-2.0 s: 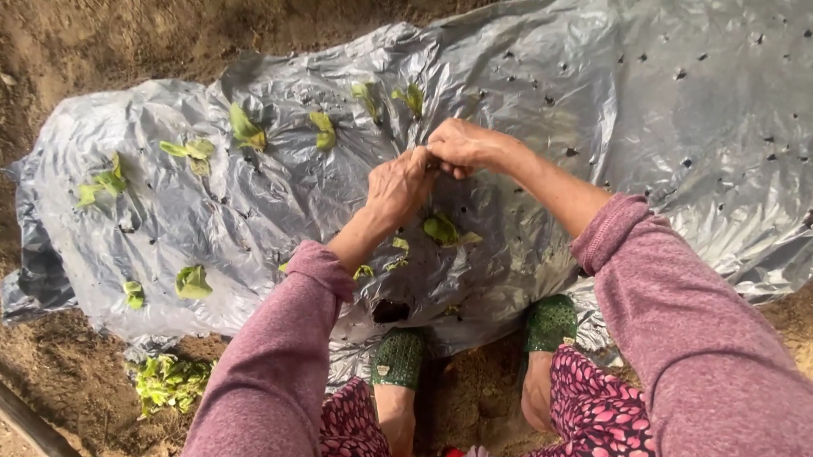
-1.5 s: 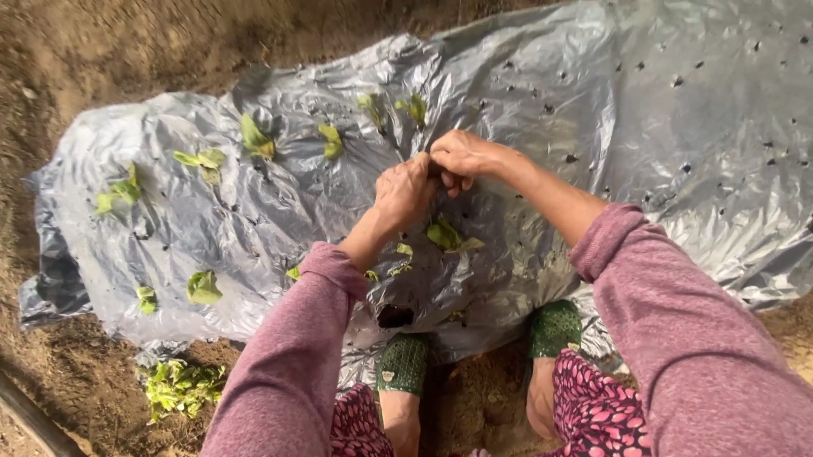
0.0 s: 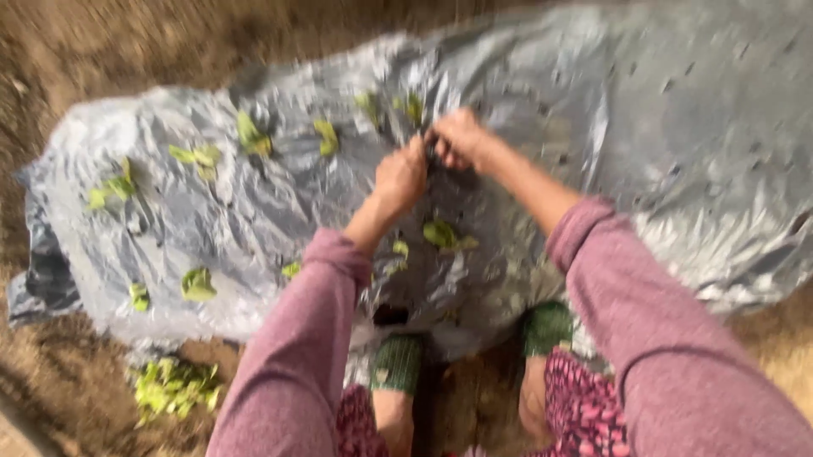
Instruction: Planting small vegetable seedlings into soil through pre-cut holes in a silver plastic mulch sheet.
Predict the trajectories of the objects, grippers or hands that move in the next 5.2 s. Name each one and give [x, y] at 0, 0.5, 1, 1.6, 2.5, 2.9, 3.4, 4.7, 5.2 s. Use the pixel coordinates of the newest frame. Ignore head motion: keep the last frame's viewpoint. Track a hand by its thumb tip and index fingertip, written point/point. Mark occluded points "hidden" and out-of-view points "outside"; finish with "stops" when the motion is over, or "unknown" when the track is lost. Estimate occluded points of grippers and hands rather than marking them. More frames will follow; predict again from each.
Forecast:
left hand: [423, 162]/[418, 159] [421, 161]/[405, 134] [418, 157]/[405, 115] [434, 171]/[422, 152] [432, 171]/[422, 152] [432, 170]/[422, 156] [427, 172]/[423, 167] [447, 262]/[466, 241] [435, 259]/[431, 249]
right hand: [432, 126]/[427, 137] [433, 128]/[427, 137] [437, 105]/[429, 106] [453, 99]/[440, 102] [433, 119]/[428, 124] [437, 132]/[431, 143] [433, 144]/[432, 159] [482, 231]/[475, 229] [461, 237]/[455, 243]

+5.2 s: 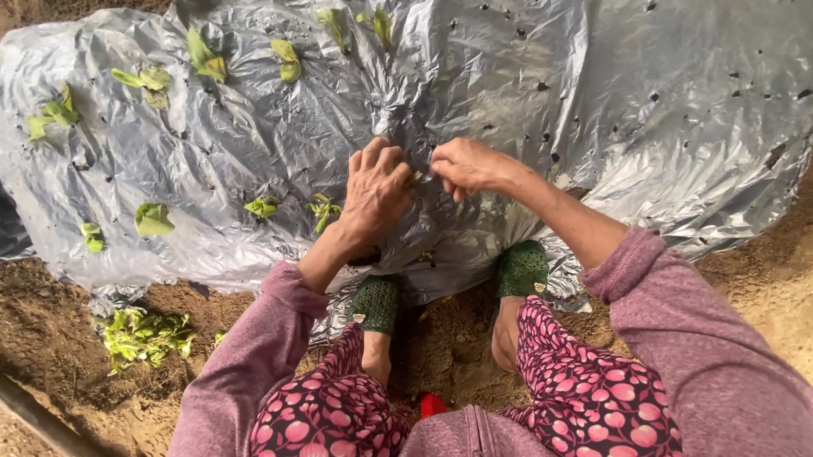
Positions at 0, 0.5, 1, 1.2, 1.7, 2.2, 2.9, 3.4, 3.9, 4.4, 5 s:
left hand: [410, 192]/[405, 180] [405, 191]/[400, 178] [410, 189]/[401, 177] [399, 187]/[398, 170] [417, 223]/[414, 211] [416, 227]/[413, 211] [421, 218]/[396, 189] [421, 219]/[394, 188] [423, 260]/[418, 251] [343, 300]/[343, 301] [230, 373]/[231, 372]
right hand: [436, 169]/[430, 178] [419, 179]/[411, 190] [429, 182]/[424, 196] [428, 184]/[420, 195] [426, 184]/[419, 196] [418, 160]/[406, 164] [411, 167]/[396, 168] [432, 184]/[421, 192] [467, 150]/[463, 163] [503, 264]/[498, 274] [503, 251]/[499, 253]

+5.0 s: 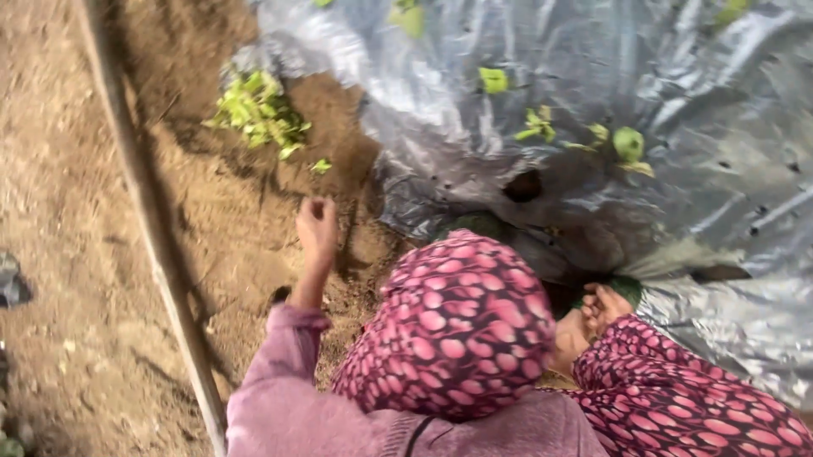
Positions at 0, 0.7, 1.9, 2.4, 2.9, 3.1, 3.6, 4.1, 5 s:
leafy green seedling: hidden hidden hidden hidden hidden hidden hidden [290, 107] [429, 97]
left hand: [331, 202]/[328, 203] [259, 123]/[240, 129] [242, 116]/[247, 121] [279, 137]/[258, 123] [256, 130]/[255, 126] [258, 134]/[254, 125] [282, 117]/[281, 108] [281, 123]/[278, 121] [437, 120]/[430, 107]
right hand: [595, 284]/[586, 284] [600, 283]/[591, 281] [593, 298]/[583, 294] [593, 308]/[584, 304] [605, 318]/[598, 315] [603, 320]/[596, 317] [610, 319]/[600, 319] [607, 318]/[599, 318] [753, 268]/[725, 271]

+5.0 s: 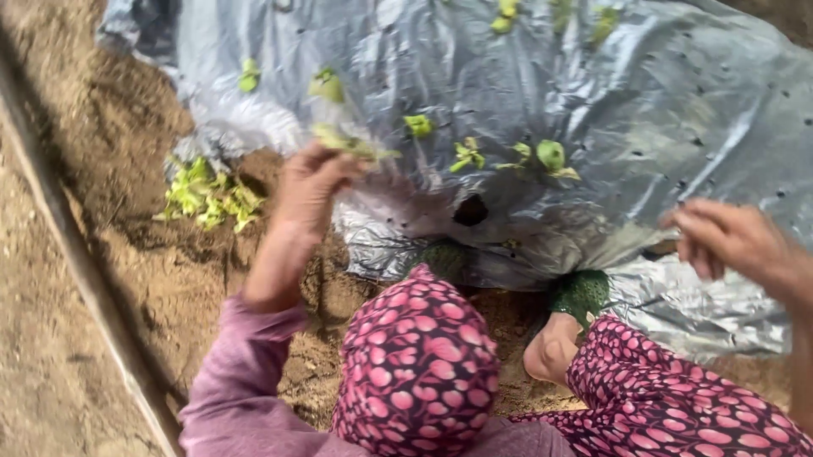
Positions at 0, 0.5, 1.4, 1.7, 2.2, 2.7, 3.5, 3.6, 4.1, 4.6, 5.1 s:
leafy green seedling: [346, 142] [553, 121] [611, 117] [610, 126] [638, 122] [669, 145] [689, 169] [690, 171] [679, 179] [676, 173] [737, 82]
small thin-stemmed seedling: hidden hidden [626, 193] [603, 195] stops
left hand: [359, 162]/[349, 152] [561, 150]/[553, 148] [611, 136]/[601, 133] [601, 133]/[597, 133] [629, 134]/[631, 134] [644, 135]/[647, 128] [594, 244]/[611, 209] [587, 242]/[605, 206] [556, 241]/[586, 201] [560, 239]/[589, 210] [621, 80]/[627, 79]
right hand: [684, 223]/[663, 230] [629, 195]/[624, 198] [628, 176]/[623, 169] [619, 193]/[617, 181] [661, 139]/[657, 132] [652, 150]/[651, 138] [702, 154]/[694, 152] [703, 156]/[694, 154] [690, 164]/[682, 163] [684, 157]/[677, 155] [740, 75]/[740, 68]

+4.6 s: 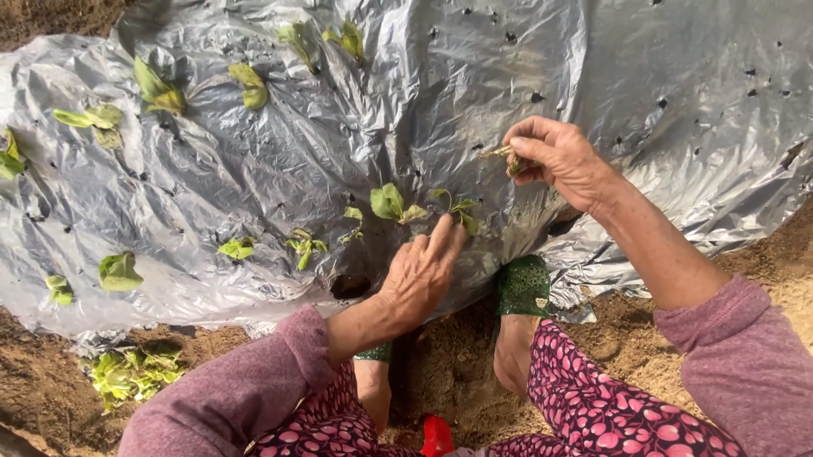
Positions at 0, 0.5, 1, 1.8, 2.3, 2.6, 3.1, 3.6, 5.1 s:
leafy green seedling: [516, 160] [511, 43] [487, 18] [473, 26] stops
left hand: [444, 274]/[456, 233] [410, 83]/[417, 77] [424, 55]/[429, 47] [420, 60]/[429, 59] [425, 62]/[428, 65] [426, 59]/[430, 66] [425, 64]/[431, 66] [425, 64]/[429, 69] [432, 60]/[431, 68]
right hand: [513, 141]/[509, 136] [507, 37]/[505, 25] [477, 15]/[475, 13] [472, 20]/[475, 16] [471, 19]/[471, 18] stops

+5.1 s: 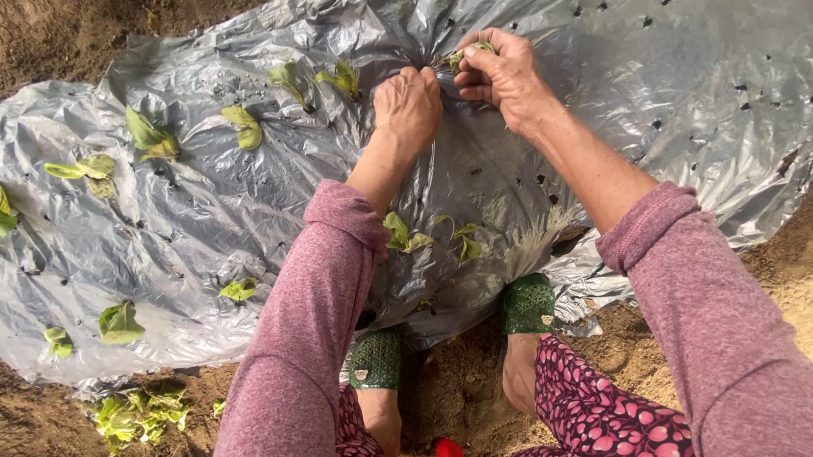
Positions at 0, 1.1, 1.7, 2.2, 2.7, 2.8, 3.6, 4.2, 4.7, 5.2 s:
leafy green seedling: [465, 55] [469, 54] [464, 40] [442, 47] [434, 51] [434, 54] [431, 64] [431, 64] [430, 63] [439, 57]
left hand: [425, 85]/[424, 93] [409, 79]/[415, 66] [417, 91]/[412, 62] [418, 92]/[411, 71] [410, 95]/[411, 88] [412, 96]/[412, 86] [414, 94]/[412, 86] [408, 79]/[406, 80] [417, 86]/[409, 38] [402, 60]/[417, 52]
right hand: [462, 49]/[461, 47] [465, 50]/[465, 48] [455, 41]/[451, 39] [437, 45]/[430, 46] [431, 45]/[426, 49] [425, 52]/[425, 56] [427, 69]/[426, 62] [430, 67]/[424, 65] [431, 30]/outside [461, 45]/[455, 38]

